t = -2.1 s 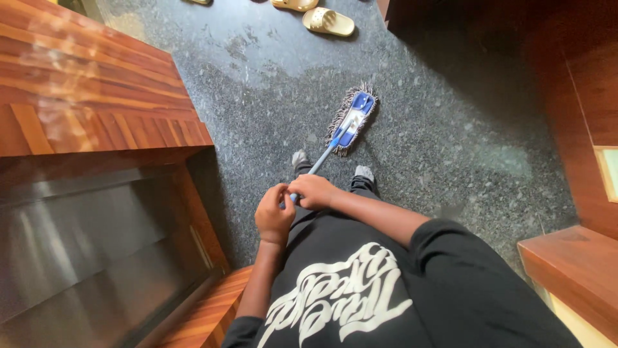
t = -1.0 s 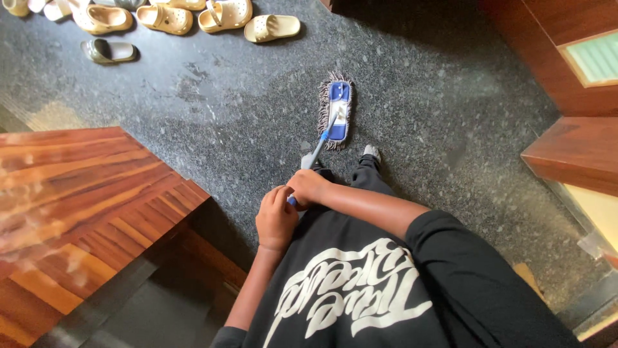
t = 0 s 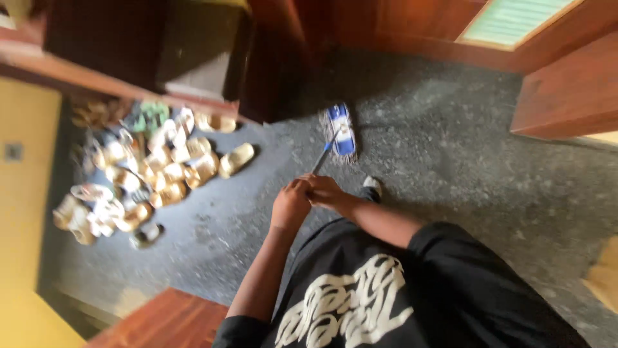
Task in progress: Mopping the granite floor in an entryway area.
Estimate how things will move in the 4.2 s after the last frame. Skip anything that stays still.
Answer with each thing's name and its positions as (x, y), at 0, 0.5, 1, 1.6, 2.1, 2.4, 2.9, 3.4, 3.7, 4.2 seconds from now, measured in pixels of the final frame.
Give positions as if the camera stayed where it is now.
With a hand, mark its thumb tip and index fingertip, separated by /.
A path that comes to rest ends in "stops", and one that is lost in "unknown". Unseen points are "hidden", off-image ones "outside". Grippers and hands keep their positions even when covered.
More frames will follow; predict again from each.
blue flat mop with grey handle: (328, 147) (373, 140) (393, 153) (467, 244) (465, 343) outside outside outside outside outside
left hand: (307, 193)/(310, 189) (403, 197)/(400, 185) (429, 213)/(428, 205) (389, 289)/(405, 293) (411, 334)/outside outside outside outside outside outside
right hand: (305, 197)/(297, 183) (367, 191)/(373, 173) (398, 190)/(393, 183) (406, 268)/(405, 259) (409, 332)/(408, 327) outside (395, 347)/(398, 343) (447, 320)/(449, 316) (484, 339)/(478, 334) outside

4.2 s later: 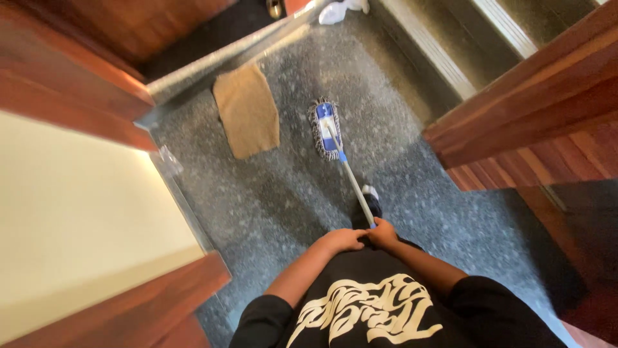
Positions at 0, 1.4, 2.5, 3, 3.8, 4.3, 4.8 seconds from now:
blue flat mop with grey handle: (342, 157) (329, 90) (311, 28) (352, 3) (399, 18) (384, 43) (333, 171)
left hand: (363, 248)/(369, 234) (364, 155)/(367, 153) (327, 82)/(326, 83) (339, 61)/(337, 62) (370, 59)/(389, 63) (329, 82)/(333, 91) (285, 157)/(289, 164)
right hand: (363, 230)/(370, 221) (358, 158)/(365, 152) (347, 79)/(350, 76) (399, 48)/(394, 54) (364, 51)/(373, 59) (332, 61)/(336, 67) (272, 145)/(278, 150)

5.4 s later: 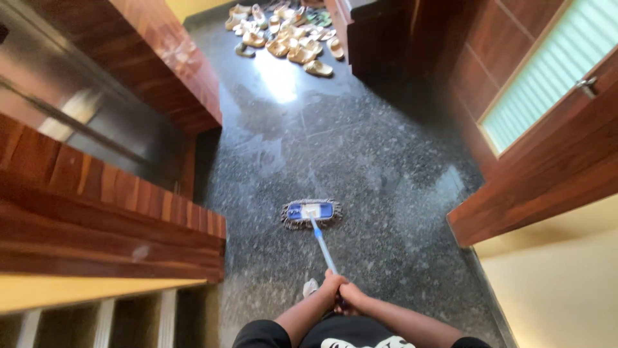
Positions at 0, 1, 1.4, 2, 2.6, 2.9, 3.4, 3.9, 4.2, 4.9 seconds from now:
blue flat mop with grey handle: (318, 233) (274, 180) (274, 182) (273, 135) (278, 115) (264, 97) (248, 81) (238, 49) (237, 40) (227, 50)
left hand: (349, 285)/(346, 284) (286, 209)/(295, 214) (286, 212)/(298, 227) (275, 163)/(285, 170) (291, 145)/(299, 153) (288, 117)/(293, 129) (254, 102)/(261, 109) (209, 63)/(209, 69) (203, 50)/(205, 54) (184, 54)/(187, 57)

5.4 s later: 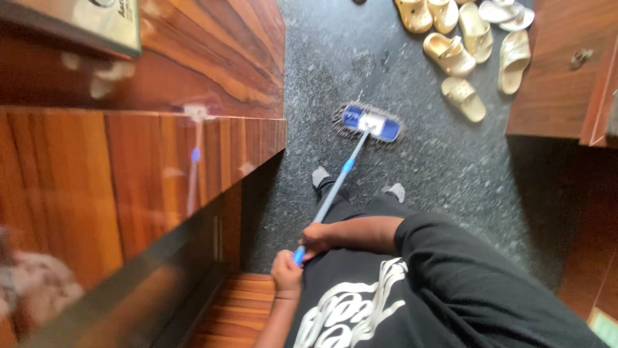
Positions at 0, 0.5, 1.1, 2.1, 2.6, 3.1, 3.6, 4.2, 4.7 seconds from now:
blue flat mop with grey handle: (348, 166) (380, 130) (391, 121) (409, 84) (408, 121) (438, 223) (438, 325) (464, 295) outside
left hand: (288, 253)/(290, 254) (344, 218)/(336, 211) (377, 235)/(369, 226) (430, 192)/(408, 184) (425, 229)/(412, 223) (389, 220)/(384, 221) (434, 300)/(428, 294) (459, 285)/(451, 282) (515, 247)/(506, 246)
right hand: (297, 232)/(298, 238) (347, 186)/(349, 188) (366, 189)/(368, 181) (399, 147)/(400, 147) (409, 200)/(409, 207) (431, 301)/(428, 300) outside (407, 340)/(408, 334) (587, 321)/(580, 322)

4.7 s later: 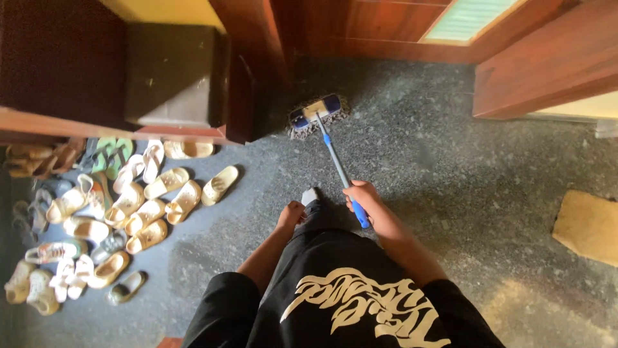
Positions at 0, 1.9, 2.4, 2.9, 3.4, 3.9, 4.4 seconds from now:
blue flat mop with grey handle: (327, 140) (511, 212) (566, 180) (577, 178) (606, 178) outside outside
left hand: (305, 205)/(307, 209) (519, 267)/(510, 311) unknown
right hand: (346, 189)/(349, 193) (468, 295)/(459, 295) (504, 229)/(500, 229) (519, 217)/(507, 218) (538, 210)/(528, 210) (571, 213)/(562, 218) (553, 212)/(544, 217)

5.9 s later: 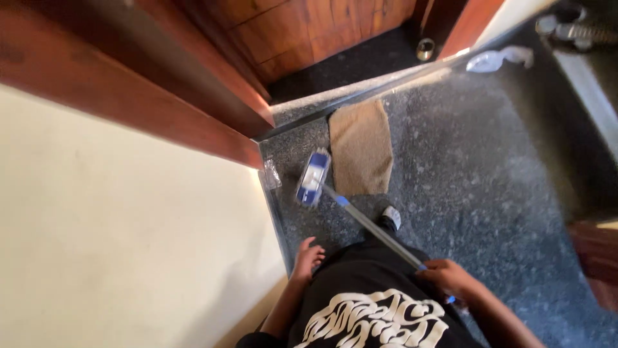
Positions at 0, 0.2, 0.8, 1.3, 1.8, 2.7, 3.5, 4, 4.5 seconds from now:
blue flat mop with grey handle: (342, 201) (360, 163) (358, 79) (349, 103) (390, 201) (516, 229) (514, 337) outside outside
left hand: (320, 247)/(316, 236) (318, 231)/(315, 225) (330, 176)/(330, 172) (353, 155)/(356, 151) (373, 187)/(378, 186) (425, 240)/(429, 240) (482, 279)/(475, 277) (496, 282)/(492, 284) outside
right hand: (417, 273)/(417, 279) (445, 246)/(440, 253) (379, 149)/(382, 153) (389, 200)/(386, 202) (386, 320)/(377, 311) (447, 272)/(443, 276) (414, 317)/(413, 313) (428, 306)/(425, 308) outside

